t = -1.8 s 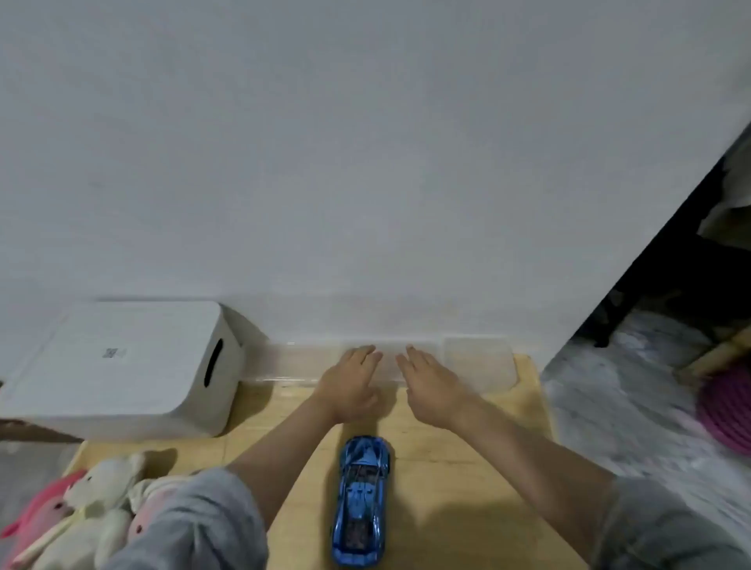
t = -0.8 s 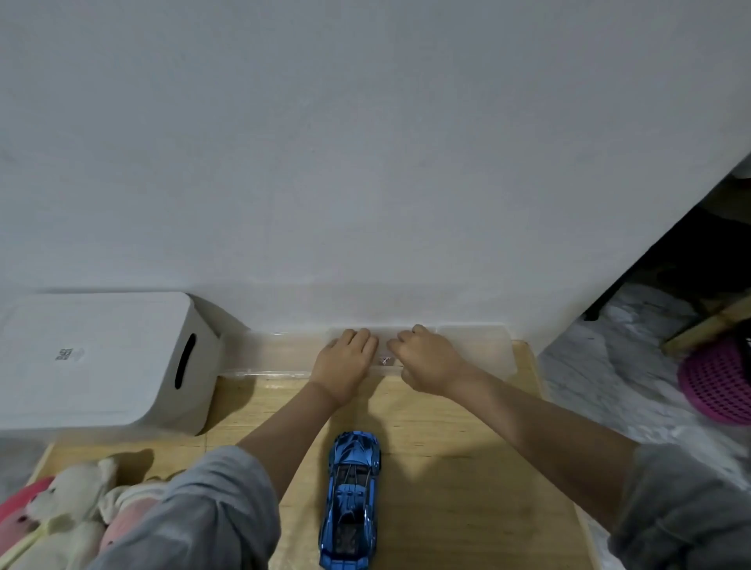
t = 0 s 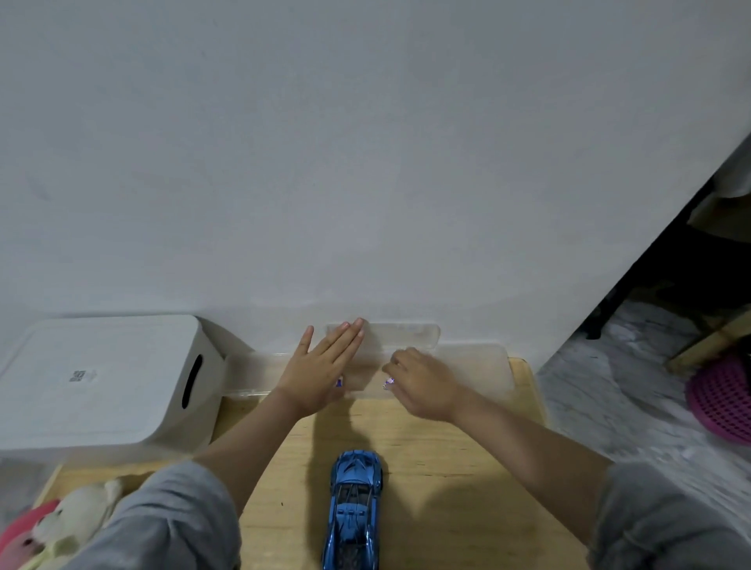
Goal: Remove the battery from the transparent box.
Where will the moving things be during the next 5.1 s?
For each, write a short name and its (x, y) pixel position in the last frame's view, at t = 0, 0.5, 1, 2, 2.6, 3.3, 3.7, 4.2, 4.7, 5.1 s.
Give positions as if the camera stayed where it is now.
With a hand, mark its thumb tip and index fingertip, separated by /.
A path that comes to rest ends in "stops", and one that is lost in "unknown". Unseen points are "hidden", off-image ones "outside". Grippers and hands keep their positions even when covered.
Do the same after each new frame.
bunch of new blue and white batteries: (388, 382) hidden hidden (349, 387) (368, 376) (398, 423) (401, 430) (401, 434) (418, 441) (418, 441)
left hand: (341, 399)/(355, 332) (346, 402)/(355, 329) (348, 404)/(349, 329) (319, 408)/(347, 328) (329, 400)/(350, 326) (331, 390)/(351, 325) (331, 390)/(350, 326) (332, 389)/(352, 326) (322, 401)/(349, 336) (330, 407)/(359, 364)
right hand: (391, 384)/(394, 377) (373, 392)/(395, 388) (363, 391)/(388, 378) (372, 379)/(369, 380) (374, 382)/(374, 372) (412, 430)/(406, 416) (409, 447)/(402, 426) (406, 445)/(405, 420) (412, 352)/(407, 327) (434, 393)/(402, 361)

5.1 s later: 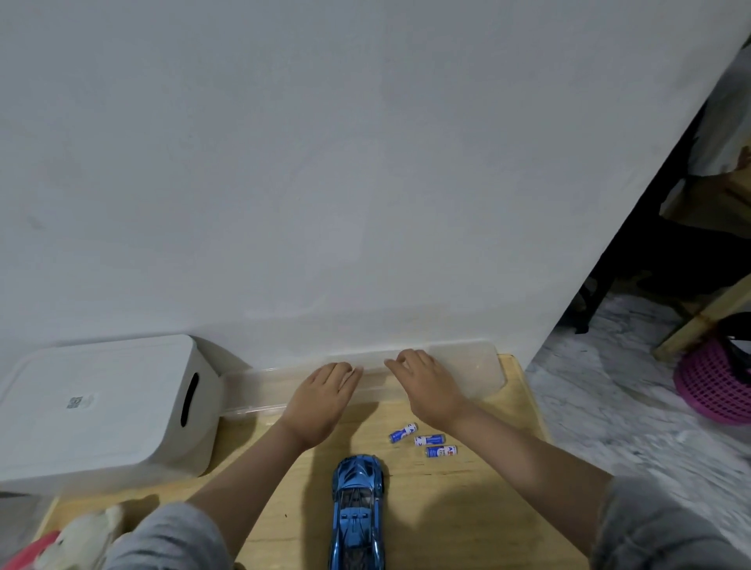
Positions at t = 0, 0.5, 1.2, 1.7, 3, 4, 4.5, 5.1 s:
slim transparent lidded box: (263, 391) (263, 391) (263, 391) (221, 390) (236, 380) (253, 372) (265, 374) (272, 373)
left hand: (328, 415)/(353, 371) (330, 431)/(351, 405) (338, 411)/(357, 378) (242, 439)/(258, 399) (235, 384)/(250, 367) (230, 379)/(236, 343) (246, 380)/(241, 340) (240, 397)/(242, 350)
right hand: (427, 392)/(394, 365) (432, 417)/(397, 392) (412, 414)/(387, 386) (312, 406)/(278, 373) (291, 358)/(288, 346) (299, 405)/(294, 409) (289, 406)/(294, 411) (295, 390)/(287, 387)

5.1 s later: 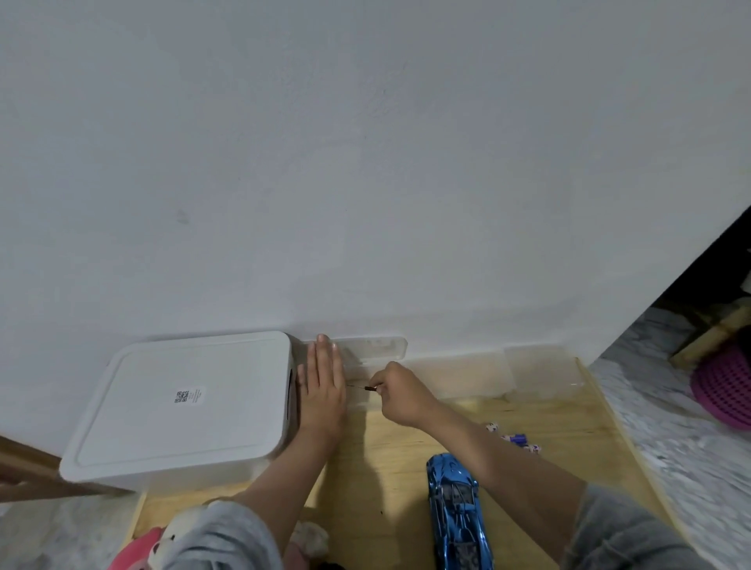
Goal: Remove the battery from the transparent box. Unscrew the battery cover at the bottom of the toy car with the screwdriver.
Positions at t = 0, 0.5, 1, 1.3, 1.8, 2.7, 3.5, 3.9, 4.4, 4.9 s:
blue toy car: (458, 515) (458, 515) (457, 532) (455, 518) (493, 526) (483, 502) (484, 498) (496, 503) (515, 512) (534, 507)
small black screwdriver: (372, 388) (425, 420) (515, 452) (535, 480) (518, 477) (514, 463) (520, 466) (549, 478) (563, 471) (586, 469)
slim transparent lidded box: (357, 371) (368, 387) (353, 389) stops
left hand: (326, 395)/(326, 348) (355, 428)/(349, 371) (487, 480)/(450, 421) (478, 507)/(462, 445) (530, 518)/(494, 448) (467, 495)/(465, 458) (528, 554)/(471, 478) (528, 547)/(484, 491) (552, 548)/(501, 492) (562, 527)/(523, 486)
right hand: (382, 389)/(370, 385) (444, 418)/(429, 411) (523, 472)/(511, 457) (547, 499)/(530, 485) (518, 484)/(512, 485) (514, 476)/(512, 482) (522, 476)/(523, 477) (545, 475)/(547, 476) (557, 466)/(558, 478) (586, 466)/(592, 471)

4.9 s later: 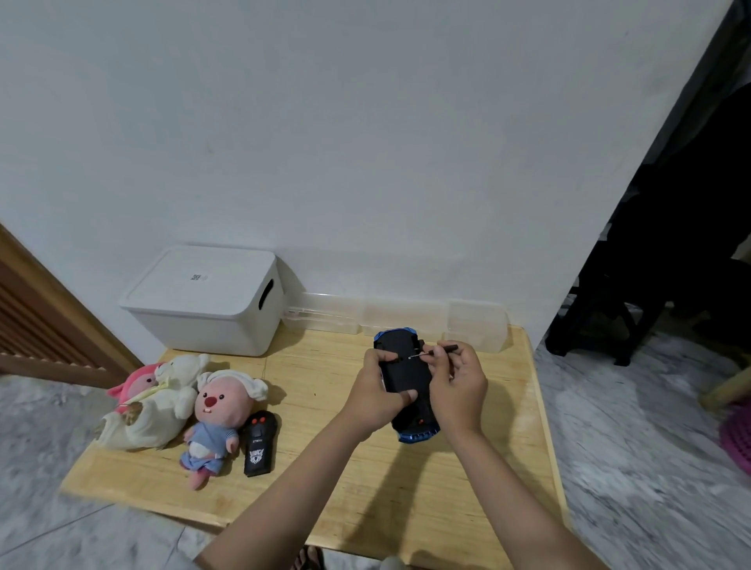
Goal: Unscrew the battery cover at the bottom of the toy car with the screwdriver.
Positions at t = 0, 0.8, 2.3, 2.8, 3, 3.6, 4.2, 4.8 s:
blue toy car: (406, 384) (404, 380) (399, 384) (398, 384) (396, 384) (394, 384) (391, 388) (384, 400)
small black screwdriver: (437, 350) (422, 341) (417, 337) (409, 338) (409, 337) (407, 339) (410, 341) (429, 353)
left hand: (413, 391)/(395, 361) (414, 386)/(396, 357) (399, 392)/(385, 362) (398, 391)/(383, 362) (398, 392)/(381, 361) (395, 391)/(378, 362) (392, 393)/(375, 364) (384, 404)/(367, 377)
right hand: (440, 351)/(437, 349) (422, 345)/(416, 342) (411, 337)/(418, 334) (405, 341)/(411, 331) (408, 344)/(408, 330) (406, 346)/(406, 330) (411, 347)/(411, 337) (433, 363)/(439, 370)

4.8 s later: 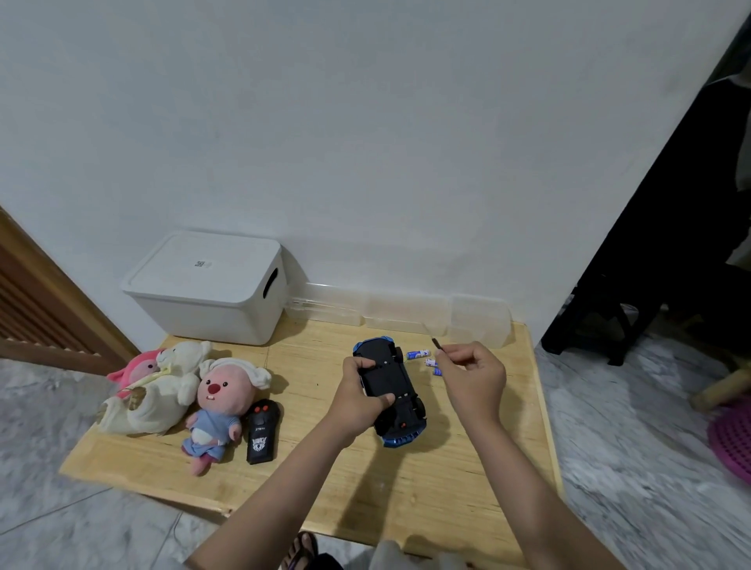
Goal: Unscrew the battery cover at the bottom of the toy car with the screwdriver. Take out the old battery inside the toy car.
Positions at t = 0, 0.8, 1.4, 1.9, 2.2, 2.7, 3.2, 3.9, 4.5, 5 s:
blue toy car: (390, 391) (397, 414) (400, 417) (402, 420) (386, 421) (389, 419) (395, 421) (398, 411) (397, 402) (390, 394)
small black screwdriver: (438, 346) (460, 414) (462, 419) (463, 423) stops
black battery cover: (388, 382) (388, 382) (400, 407) (408, 404) (453, 408) (498, 453) stops
old blue and white battery: hidden hidden hidden hidden (388, 408) (388, 408) (388, 408) (398, 400) (398, 390) hidden
left hand: (390, 396)/(373, 368) (395, 421)/(382, 391) (398, 424)/(387, 392) (403, 434)/(397, 389) (387, 432)/(381, 391) (390, 429)/(385, 390) (396, 431)/(392, 392) (402, 435)/(397, 387) (401, 429)/(394, 378) (400, 427)/(387, 373)
right hand: (440, 356)/(447, 363) (460, 418)/(464, 412) (405, 399)/(407, 387) (415, 393)/(419, 386) (457, 398)/(461, 392) (502, 448)/(506, 444) (498, 447)/(506, 441) (412, 403)/(411, 393) (398, 382)/(411, 386) (412, 387)/(405, 398)

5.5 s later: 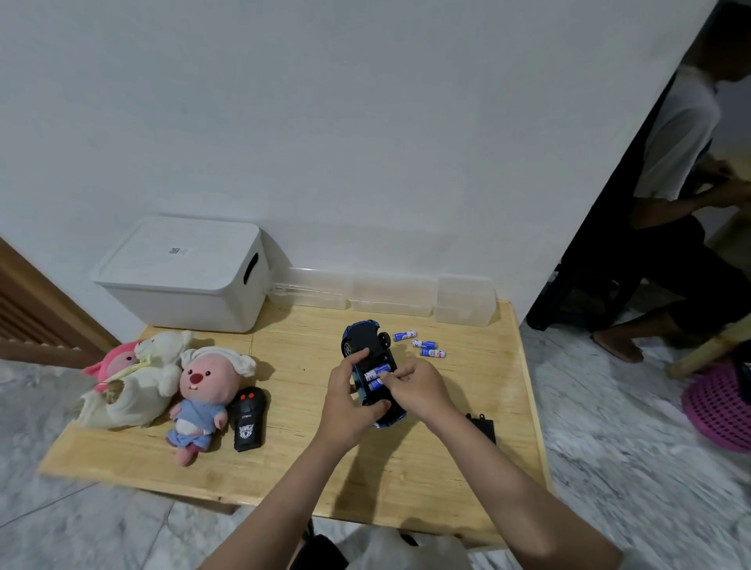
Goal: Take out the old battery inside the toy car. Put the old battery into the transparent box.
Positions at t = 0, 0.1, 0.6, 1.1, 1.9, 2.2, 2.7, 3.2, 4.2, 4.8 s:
blue toy car: (373, 373) (374, 373) (371, 372) (368, 378) (369, 392) (368, 392) (364, 392) (353, 402) (340, 415) (340, 415)
old blue and white battery: (377, 383) (377, 383) (377, 383) (377, 383) (357, 373) (352, 373) (368, 361) (383, 350) hidden hidden
left hand: (386, 406)/(372, 352) (389, 407)/(375, 352) (386, 403)/(369, 353) (379, 412)/(363, 357) (368, 409)/(363, 359) (363, 410)/(363, 360) (360, 409)/(360, 360) (346, 422)/(349, 372) (433, 322)/(424, 291) (443, 315)/(448, 285)
right hand: (382, 372)/(389, 388) (376, 368)/(384, 378) (370, 379)/(392, 381) (392, 359)/(392, 350) (384, 386)/(360, 376) (379, 382)/(358, 372) (372, 390)/(366, 377) (394, 348)/(386, 350) (463, 307)/(475, 287) unknown

